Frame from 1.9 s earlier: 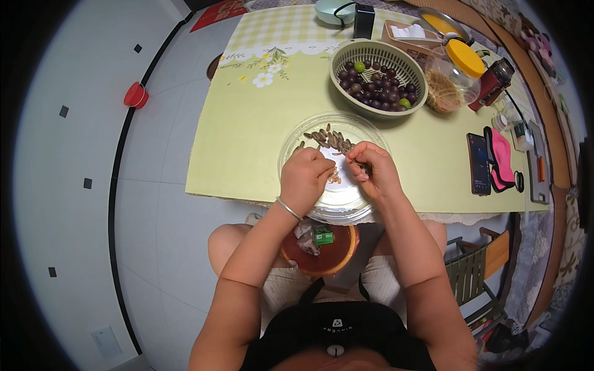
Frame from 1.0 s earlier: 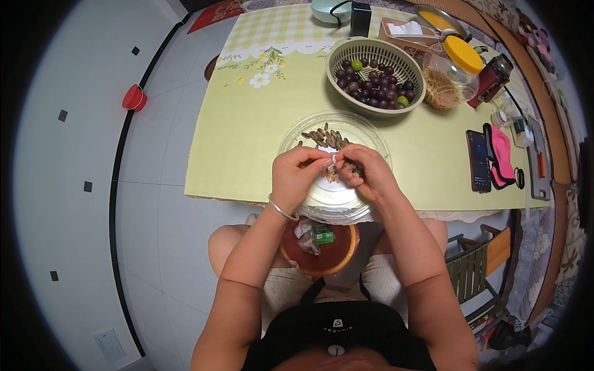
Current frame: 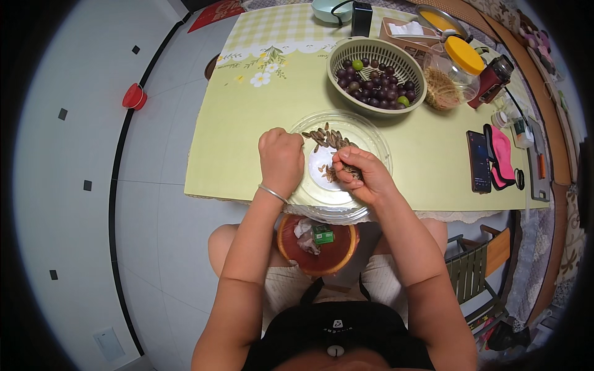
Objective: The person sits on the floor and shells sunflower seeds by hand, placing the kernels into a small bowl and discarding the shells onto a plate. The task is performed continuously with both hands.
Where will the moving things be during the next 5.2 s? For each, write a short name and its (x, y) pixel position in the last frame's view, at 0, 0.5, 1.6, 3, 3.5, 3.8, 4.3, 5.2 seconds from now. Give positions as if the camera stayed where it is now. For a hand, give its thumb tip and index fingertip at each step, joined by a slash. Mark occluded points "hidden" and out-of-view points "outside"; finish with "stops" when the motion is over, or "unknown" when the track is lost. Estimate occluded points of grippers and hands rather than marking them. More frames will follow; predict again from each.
sunflower seed: (323, 156) (334, 162) (336, 167) hidden hidden hidden hidden hidden
sunflower seed: (294, 150) (294, 150) (294, 150) hidden hidden hidden (330, 165) (334, 166)
left hand: (301, 148)/(303, 143) (331, 163)/(334, 153) (331, 167)/(333, 159) (293, 151)/(292, 149) (294, 149)/(292, 147) (326, 158)/(327, 151) (328, 166)/(331, 158) (331, 171)/(333, 164)
right hand: (343, 154)/(338, 158) (336, 160)/(336, 161) (338, 162)/(340, 162) (347, 148)/(344, 160) (340, 156)/(336, 161) (332, 163)/(329, 164) stops

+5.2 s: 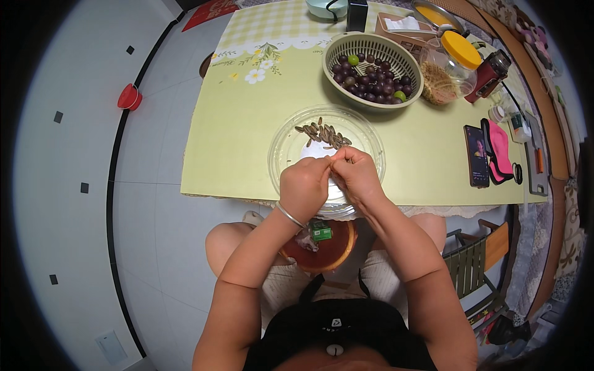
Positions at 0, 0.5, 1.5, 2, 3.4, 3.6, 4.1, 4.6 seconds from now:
handful of sunflower kernels: (322, 168) (322, 168) (322, 168) (322, 168) (326, 166) (335, 166) (359, 163) (356, 165)
left hand: (327, 168)/(329, 160) (324, 163)/(325, 153) (285, 141)/(286, 137) (308, 168)/(302, 155) (321, 160)/(321, 157) (324, 160)/(328, 157) (313, 176)/(314, 168) (321, 174)/(322, 172)
right hand: (330, 162)/(331, 163) (334, 158)/(334, 160) (311, 220)/(312, 224) (312, 267)/(307, 257) (349, 150)/(341, 147) (345, 148)/(331, 149) (365, 139)/(344, 140) (359, 141)/(340, 144)

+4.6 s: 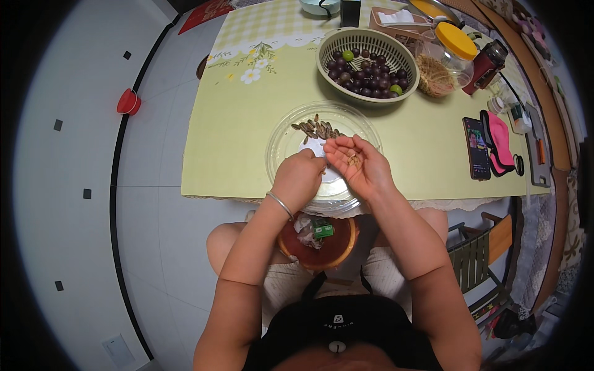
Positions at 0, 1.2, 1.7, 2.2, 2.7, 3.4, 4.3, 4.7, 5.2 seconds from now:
handful of sunflower kernels: (354, 160) (346, 168) (301, 200) hidden hidden hidden hidden hidden hidden
left hand: (319, 171)/(320, 169) (296, 143)/(294, 140) (277, 139)/(282, 137) (290, 143)/(288, 142) (303, 152)/(302, 147) (317, 162)/(319, 156) (310, 151)/(315, 139) (316, 158)/(318, 146) (317, 161)/(318, 152)
right hand: (357, 137)/(337, 140) (348, 145)/(326, 125) (298, 135)/(248, 139) unknown

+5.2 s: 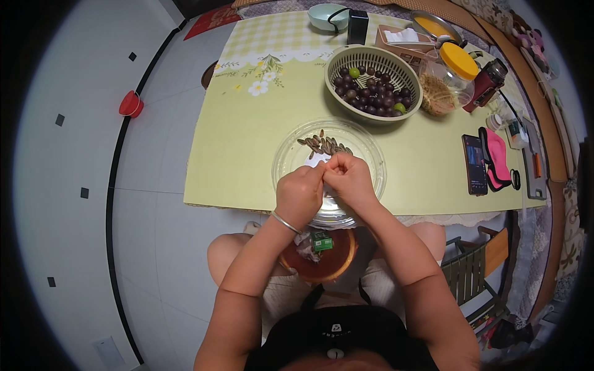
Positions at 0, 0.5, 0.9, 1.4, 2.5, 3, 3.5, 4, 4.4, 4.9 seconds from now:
sunflower seed: (325, 167) (327, 167) (336, 159) hidden hidden hidden hidden hidden hidden hidden
sunflower seed: hidden hidden hidden hidden (322, 162) (327, 163) (326, 167) (327, 169) (350, 155) hidden
left hand: (323, 176)/(324, 167) (325, 173)/(324, 162) (319, 171)/(321, 164) (322, 175)/(322, 165) (318, 165)/(315, 162) (324, 170)/(327, 163) (322, 171)/(324, 161) (321, 167)/(318, 162) (318, 180)/(316, 177) (321, 171)/(322, 164)
right hand: (323, 172)/(327, 173) (330, 166)/(332, 168) (342, 158)/(341, 157) (341, 149)/(333, 161) (328, 161)/(327, 161) (326, 165)/(327, 165) (329, 164)/(330, 164) (329, 164)/(330, 166) (352, 151)/(347, 147) (336, 154)/(331, 162)

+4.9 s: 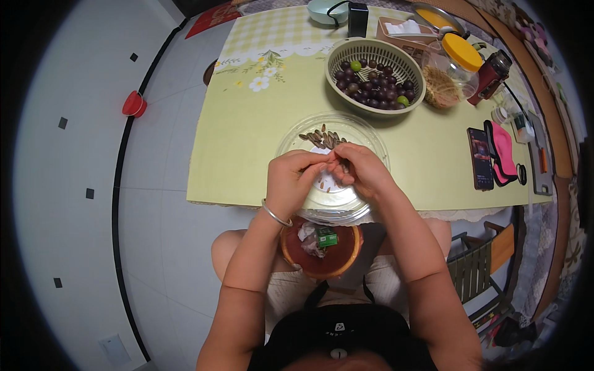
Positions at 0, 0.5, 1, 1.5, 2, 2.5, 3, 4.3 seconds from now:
right hand: (338, 148)/(333, 157) (354, 156)/(359, 157) (348, 157)/(353, 156) (343, 162)/(344, 158) (334, 162)/(337, 156) (330, 157)/(331, 159) (328, 161)/(330, 162) (330, 163)/(334, 165)

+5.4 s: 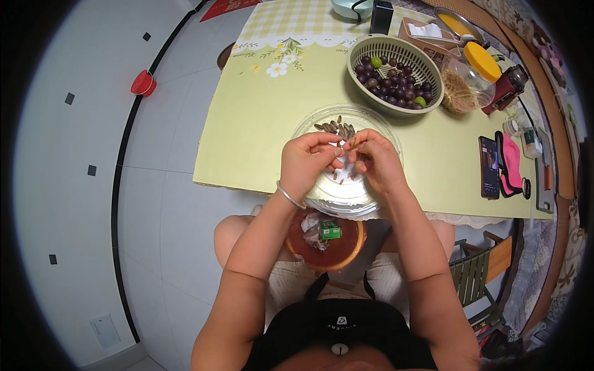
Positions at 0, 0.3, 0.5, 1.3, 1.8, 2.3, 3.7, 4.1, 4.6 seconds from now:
sunflower seed: hidden hidden hidden hidden (367, 151) (367, 151) (350, 149) (349, 153) (347, 154)
left hand: (337, 150)/(339, 140) (339, 153)/(341, 142) (338, 151)/(340, 141) (343, 251)/(351, 249) (306, 349)/(322, 344) (313, 266)/(315, 259) (343, 156)/(349, 146) (346, 157)/(350, 148) (341, 161)/(346, 150)
right hand: (355, 140)/(356, 143) (345, 146)/(346, 149) (344, 145)/(345, 149) (395, 134)/(392, 141) (396, 139)/(396, 147) (329, 259)/(327, 258) (354, 158)/(355, 155) (351, 154)/(350, 155) (345, 155)/(346, 157)

